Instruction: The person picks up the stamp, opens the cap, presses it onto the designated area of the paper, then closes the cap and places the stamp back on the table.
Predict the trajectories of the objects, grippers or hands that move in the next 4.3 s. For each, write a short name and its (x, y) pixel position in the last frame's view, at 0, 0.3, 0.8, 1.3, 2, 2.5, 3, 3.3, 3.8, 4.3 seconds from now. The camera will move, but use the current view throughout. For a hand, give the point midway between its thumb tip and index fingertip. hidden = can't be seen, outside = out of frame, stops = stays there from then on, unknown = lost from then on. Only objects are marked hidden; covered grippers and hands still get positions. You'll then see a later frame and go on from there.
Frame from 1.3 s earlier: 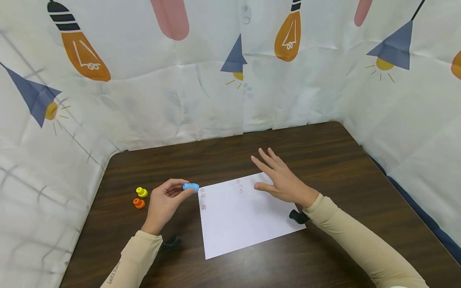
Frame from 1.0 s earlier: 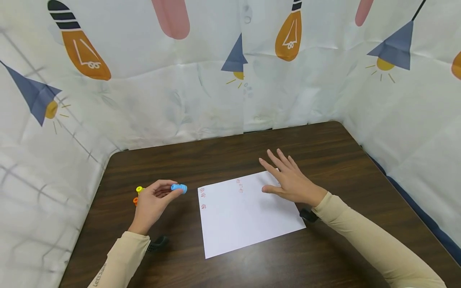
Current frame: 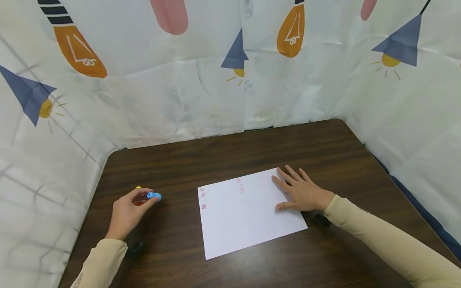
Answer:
left hand: (146, 197) (142, 198) (143, 198) (140, 199) (138, 195) (127, 189) (123, 186) (126, 188) (127, 189) (129, 190)

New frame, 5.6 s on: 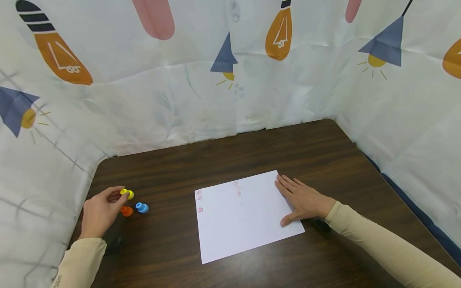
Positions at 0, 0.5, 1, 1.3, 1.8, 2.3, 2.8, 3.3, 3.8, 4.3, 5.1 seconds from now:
yellow stamp: (126, 193) (128, 190) (130, 190) (132, 189) (140, 180) (153, 176) (166, 171) (179, 175) (192, 181) (203, 183) (207, 186)
yellow stamp cap: (130, 195) (132, 193) (135, 192) (136, 191) (146, 182) (159, 177) (172, 173) (185, 176) (199, 182) (210, 184) (214, 187)
left hand: (115, 194) (116, 190) (118, 190) (119, 188) (128, 180) (142, 176) (155, 172) (168, 174) (182, 181) (194, 184) (197, 187)

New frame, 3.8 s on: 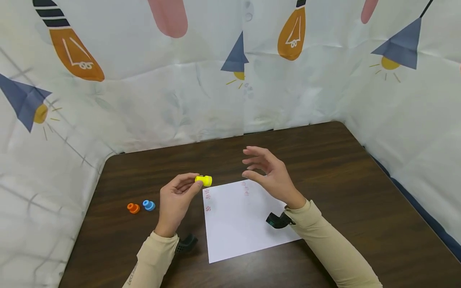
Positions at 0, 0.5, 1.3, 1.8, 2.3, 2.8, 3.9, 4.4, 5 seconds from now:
yellow stamp: (202, 181) (213, 183) (217, 186) (219, 187) (218, 186) (218, 187) (209, 189) (205, 195) (204, 202)
yellow stamp cap: (208, 182) (220, 184) (224, 187) (226, 188) (225, 188) (225, 188) (233, 186) (240, 182) (246, 178)
left hand: (192, 181) (203, 184) (207, 186) (208, 188) (208, 189) (208, 190) (199, 191) (196, 196) (196, 204)
right hand: (239, 164) (225, 173) (219, 187) (218, 189) (218, 189) (218, 190) (225, 188) (233, 185) (240, 181)

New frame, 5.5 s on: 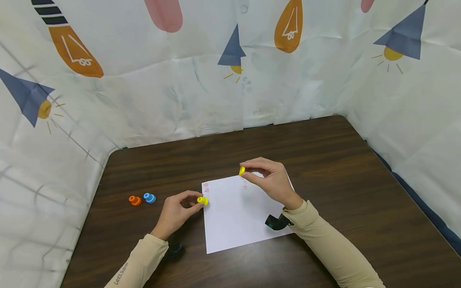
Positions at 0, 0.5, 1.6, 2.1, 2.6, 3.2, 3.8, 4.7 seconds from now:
yellow stamp: (203, 201) (205, 203) (208, 206) (208, 206) (207, 206) (207, 206) (210, 203) (219, 185)
left hand: (194, 203) (197, 206) (201, 209) (201, 210) (200, 211) (201, 210) (203, 207) (212, 188)

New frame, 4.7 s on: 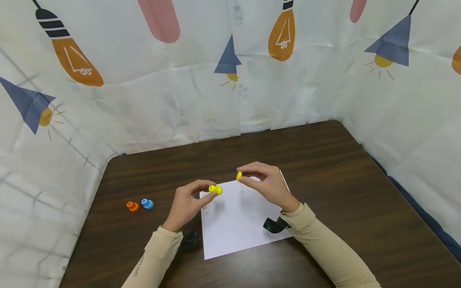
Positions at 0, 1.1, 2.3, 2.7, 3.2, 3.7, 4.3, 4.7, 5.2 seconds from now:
yellow stamp: (215, 190) (220, 182) (222, 185) (222, 185) (221, 187) (214, 187) (189, 188) (174, 190) (168, 194)
yellow stamp cap: (239, 176) (232, 181) (228, 186) (229, 186) (228, 188) (220, 188) (195, 190) (179, 191) (173, 195)
left hand: (208, 192) (212, 183) (215, 186) (215, 187) (214, 189) (207, 189) (180, 190) (165, 192) (160, 197)
right hand: (232, 178) (226, 183) (222, 188) (222, 188) (221, 190) (225, 188) (240, 183) (251, 185) (262, 192)

